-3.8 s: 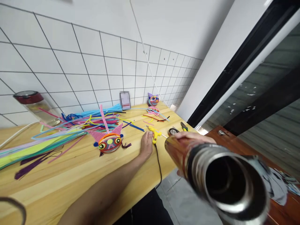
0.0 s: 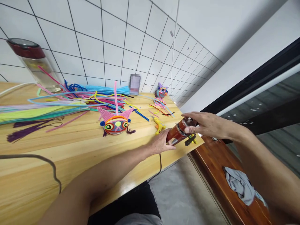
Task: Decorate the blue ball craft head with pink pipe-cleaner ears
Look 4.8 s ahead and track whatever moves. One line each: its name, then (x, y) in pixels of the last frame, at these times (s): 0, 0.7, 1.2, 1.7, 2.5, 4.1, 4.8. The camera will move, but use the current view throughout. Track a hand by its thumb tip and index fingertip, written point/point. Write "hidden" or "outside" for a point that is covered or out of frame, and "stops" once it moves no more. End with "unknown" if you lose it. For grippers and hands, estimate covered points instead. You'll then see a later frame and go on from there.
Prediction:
red metal thermos: (178, 133) (178, 133) (179, 132) (178, 132) (178, 132) (181, 91) hidden
round thermos lid: (189, 124) (189, 125) (190, 124) (190, 124) (190, 125) (194, 79) hidden
left hand: (176, 149)/(174, 131) (177, 150)/(175, 131) (177, 150)/(174, 131) (177, 150)/(174, 132) (177, 150)/(173, 132) (155, 121)/(161, 134) (157, 122)/(162, 135)
right hand: (183, 129)/(180, 120) (185, 120)/(183, 109) (183, 127)/(182, 116) unknown

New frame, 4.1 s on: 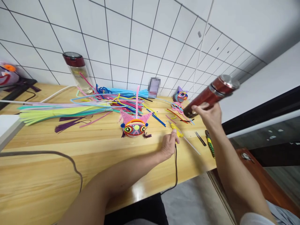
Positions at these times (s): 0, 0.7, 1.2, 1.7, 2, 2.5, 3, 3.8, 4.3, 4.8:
red metal thermos: (208, 97) hidden hidden (172, 93) stops
round thermos lid: (226, 84) hidden hidden (179, 80) stops
left hand: (173, 128)/(178, 143) (176, 129)/(180, 144) (177, 130)/(180, 145) (176, 130)/(180, 144) (178, 130)/(180, 145) (151, 133)/(154, 149) (117, 129)/(125, 142) unknown

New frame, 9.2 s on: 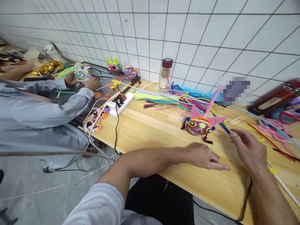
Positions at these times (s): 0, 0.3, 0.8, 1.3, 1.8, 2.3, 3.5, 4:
left hand: (231, 173)/(210, 169) (232, 175)/(208, 168) (232, 174)/(208, 168) (229, 174)/(208, 168) (224, 169)/(209, 167) (224, 169)/(210, 167) (220, 166)/(205, 165) (226, 169)/(211, 168)
right hand: (230, 134)/(230, 131) (229, 134)/(229, 131) (231, 135)/(229, 133) (228, 132)/(227, 129) (216, 126)/(214, 123) (210, 122)/(209, 122) (261, 123)/(270, 117) (216, 126)/(213, 119)

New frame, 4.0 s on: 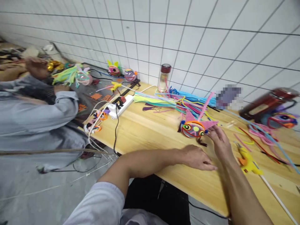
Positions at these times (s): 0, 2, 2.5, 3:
left hand: (218, 171)/(205, 169) (213, 164)/(201, 168) unknown

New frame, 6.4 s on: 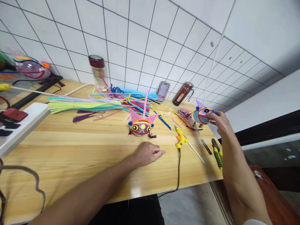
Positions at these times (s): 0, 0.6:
blue ball craft head with purple ears: (203, 115) (157, 133)
left hand: (162, 152)/(153, 158) (159, 156)/(152, 120)
right hand: (206, 112)/(211, 112) (153, 141)/(174, 125)

